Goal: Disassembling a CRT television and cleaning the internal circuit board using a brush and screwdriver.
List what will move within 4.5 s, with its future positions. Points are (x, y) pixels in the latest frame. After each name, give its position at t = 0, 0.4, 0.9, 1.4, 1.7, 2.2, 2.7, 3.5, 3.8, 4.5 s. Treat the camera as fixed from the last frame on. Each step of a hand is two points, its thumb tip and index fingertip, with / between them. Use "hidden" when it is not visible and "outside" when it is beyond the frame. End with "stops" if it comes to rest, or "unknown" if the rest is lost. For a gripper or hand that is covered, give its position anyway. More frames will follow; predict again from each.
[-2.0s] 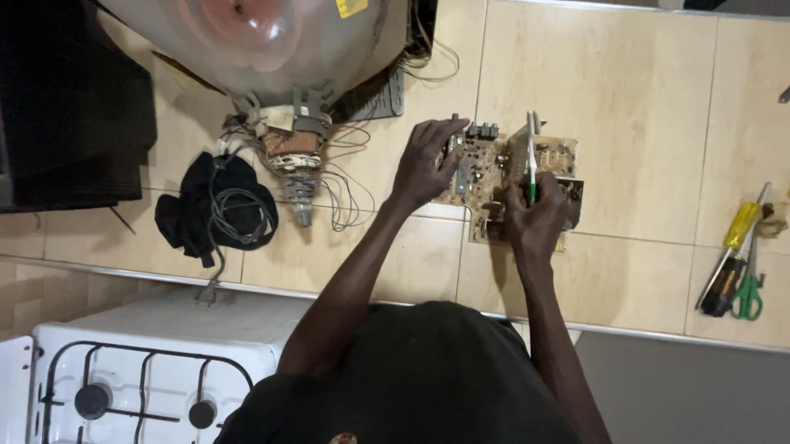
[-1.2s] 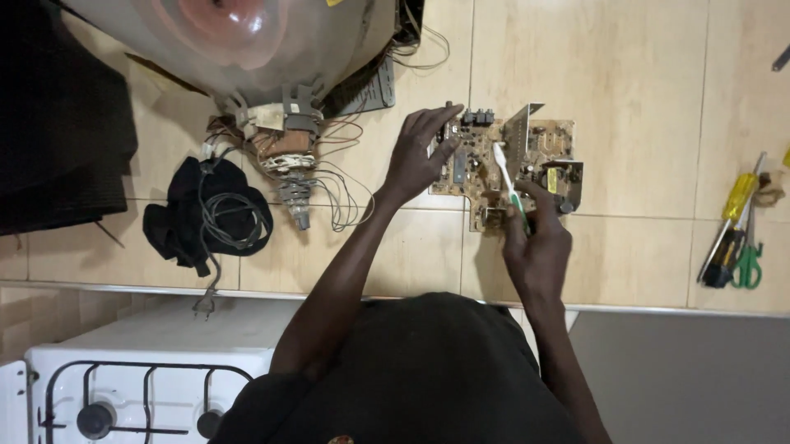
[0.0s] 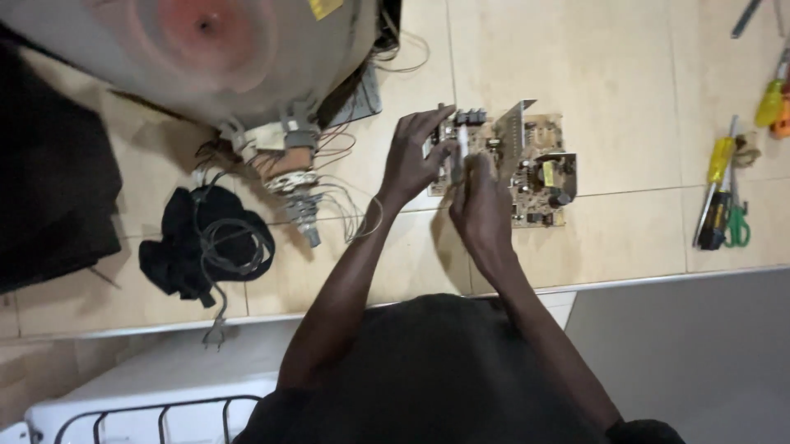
green and white toothbrush: (464, 158) (454, 156) (457, 138) (452, 154) (452, 156) (453, 151) (453, 154) (459, 189) (460, 213) (444, 187)
right hand: (459, 184)/(463, 166) (450, 190)/(451, 171) (451, 174)/(450, 155) (448, 194)/(447, 174) (441, 206)/(444, 176) (444, 183)/(448, 162) (440, 190)/(444, 163) (452, 223)/(455, 198) (464, 242)/(458, 217) (432, 203)/(434, 190)

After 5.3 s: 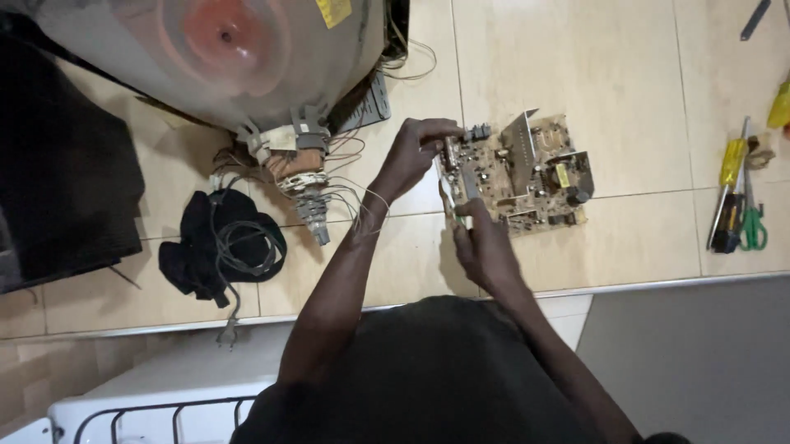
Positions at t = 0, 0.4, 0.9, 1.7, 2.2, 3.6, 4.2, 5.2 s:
green and white toothbrush: (456, 212) (489, 216) (484, 199) (466, 173) (465, 173) (464, 151) (469, 151) (467, 178)
left hand: (448, 142)/(466, 128) (436, 171)/(438, 120) (461, 218)/(443, 139) (465, 215)/(445, 136) (460, 214)/(444, 138) (461, 212)/(446, 136) (464, 215)/(445, 136) (458, 212)/(446, 137)
right hand: (458, 228)/(456, 215) (491, 232)/(489, 215) (482, 216)/(487, 201) (462, 190)/(464, 178) (461, 206)/(463, 186) (457, 165)/(458, 155) (472, 160)/(469, 150) (459, 215)/(461, 194)

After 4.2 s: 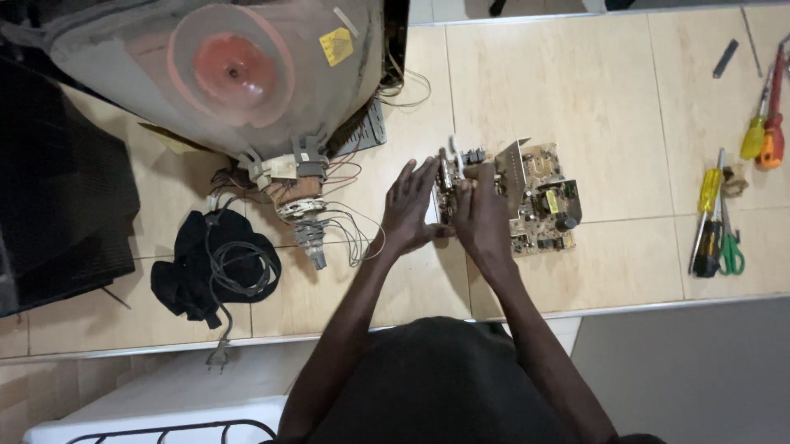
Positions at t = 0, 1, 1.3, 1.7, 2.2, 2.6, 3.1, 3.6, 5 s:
green and white toothbrush: (462, 175) (459, 200) (456, 190) (460, 194) (461, 200) (464, 205) (466, 226) (468, 245) (474, 257)
right hand: (464, 183)/(461, 174) (452, 236)/(454, 215) (449, 230)/(456, 198) (462, 193)/(449, 233) (464, 243)/(465, 213) (465, 212)/(456, 232) (462, 245)/(464, 223) (466, 281)/(466, 265) (483, 268)/(477, 258)

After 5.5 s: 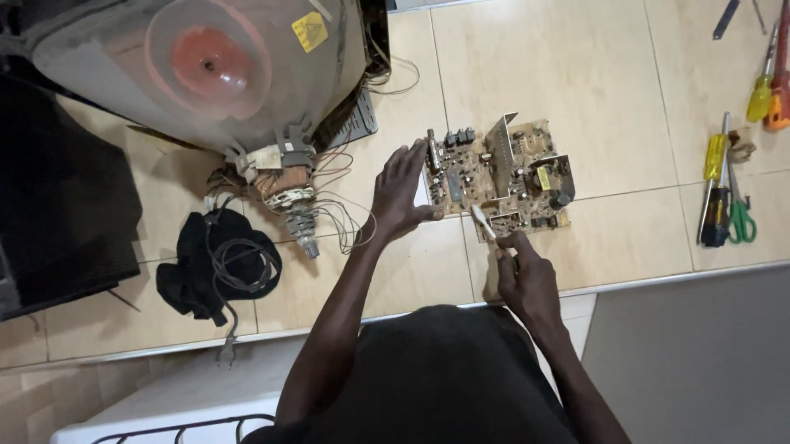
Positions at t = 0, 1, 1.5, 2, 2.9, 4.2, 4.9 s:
green and white toothbrush: (494, 237) (471, 240) (467, 226) (523, 147) (591, 131) hidden (654, 176)
brown circuit board with metal heat sinks: (500, 178) (497, 179) (500, 178) (502, 180) (501, 167) (516, 219) (472, 182)
left hand: (446, 219)/(427, 143) (443, 220)/(426, 143) (444, 221)/(428, 144) (449, 224)/(430, 146) (470, 241)/(458, 174) (456, 200)/(466, 187) (421, 169)/(419, 192)
right hand: (501, 255)/(499, 245) (485, 256)/(481, 244) (469, 237)/(469, 233) (492, 176)/(521, 175) (537, 147)/(537, 164) (570, 217)/(582, 217) (521, 185)/(530, 173)

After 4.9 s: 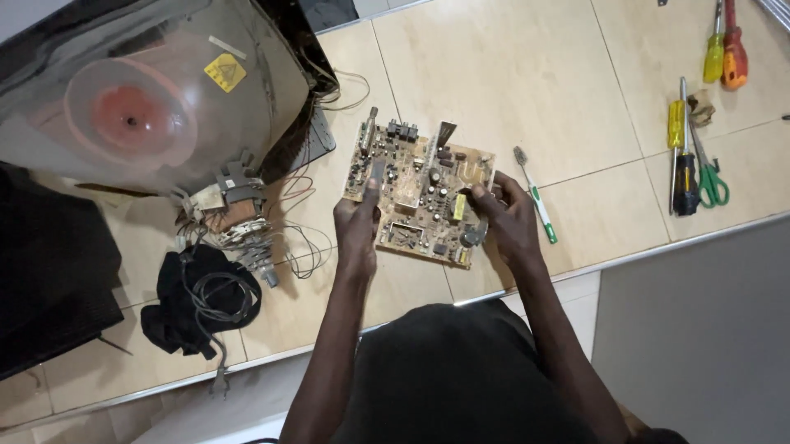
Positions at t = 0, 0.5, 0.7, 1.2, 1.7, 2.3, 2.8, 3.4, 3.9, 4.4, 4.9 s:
long yellow-handled screwdriver: (675, 148) (675, 148) (675, 148) (675, 148) (678, 133) (515, 170) (492, 183) (493, 180) (493, 185) (489, 182) (492, 179)
left hand: (373, 182)/(376, 205) (377, 195)/(378, 224) (373, 192)/(370, 222) (395, 197)/(389, 195) (432, 176)/(421, 160) (427, 167)/(424, 168) (424, 167)/(421, 162) (423, 170)/(420, 159) (423, 170)/(422, 162) stops
right hand: (472, 186)/(483, 171) (471, 198)/(490, 180) (464, 196)/(478, 186) (689, 151)/(682, 152) (673, 117)/(683, 112) (549, 175)/(542, 165) (525, 186)/(518, 177) (528, 183)/(520, 174) (519, 196)/(506, 190) (517, 189)/(515, 174) (496, 169)/(499, 193)

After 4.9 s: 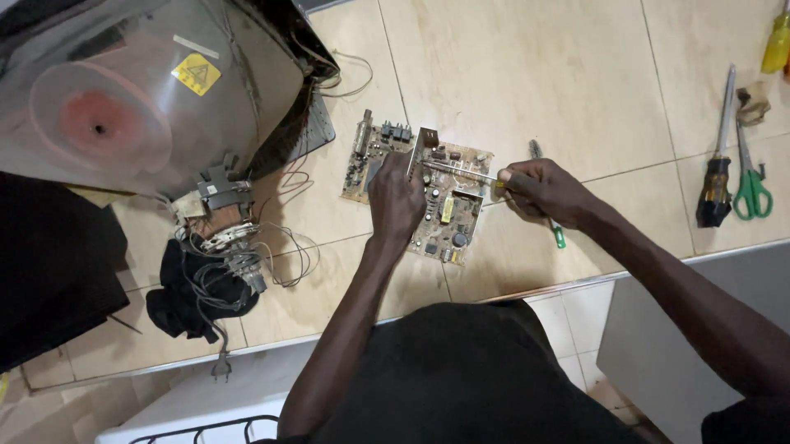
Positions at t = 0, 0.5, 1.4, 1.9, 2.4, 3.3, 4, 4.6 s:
brown circuit board with metal heat sinks: (418, 192) (410, 188) (409, 177) (400, 182) (397, 188) (422, 199) (425, 234) (417, 262)
long yellow-handled screwdriver: (494, 183) (482, 192) (475, 180) (453, 191) (490, 213) (518, 216) (568, 200) (585, 185)
left hand: (416, 168)/(418, 164) (408, 166)/(411, 157) (407, 162)/(409, 155) (395, 165)/(400, 165) (392, 204)/(384, 177) (385, 192)/(395, 177) (390, 219)/(405, 199) (401, 242)/(399, 261)
right hand: (498, 173)/(501, 199) (487, 201)/(496, 195) (471, 181)/(476, 179) (465, 210)/(455, 188) (486, 212)/(479, 195) (520, 229)/(533, 204) (584, 206)/(610, 198) (581, 205)/(582, 201)

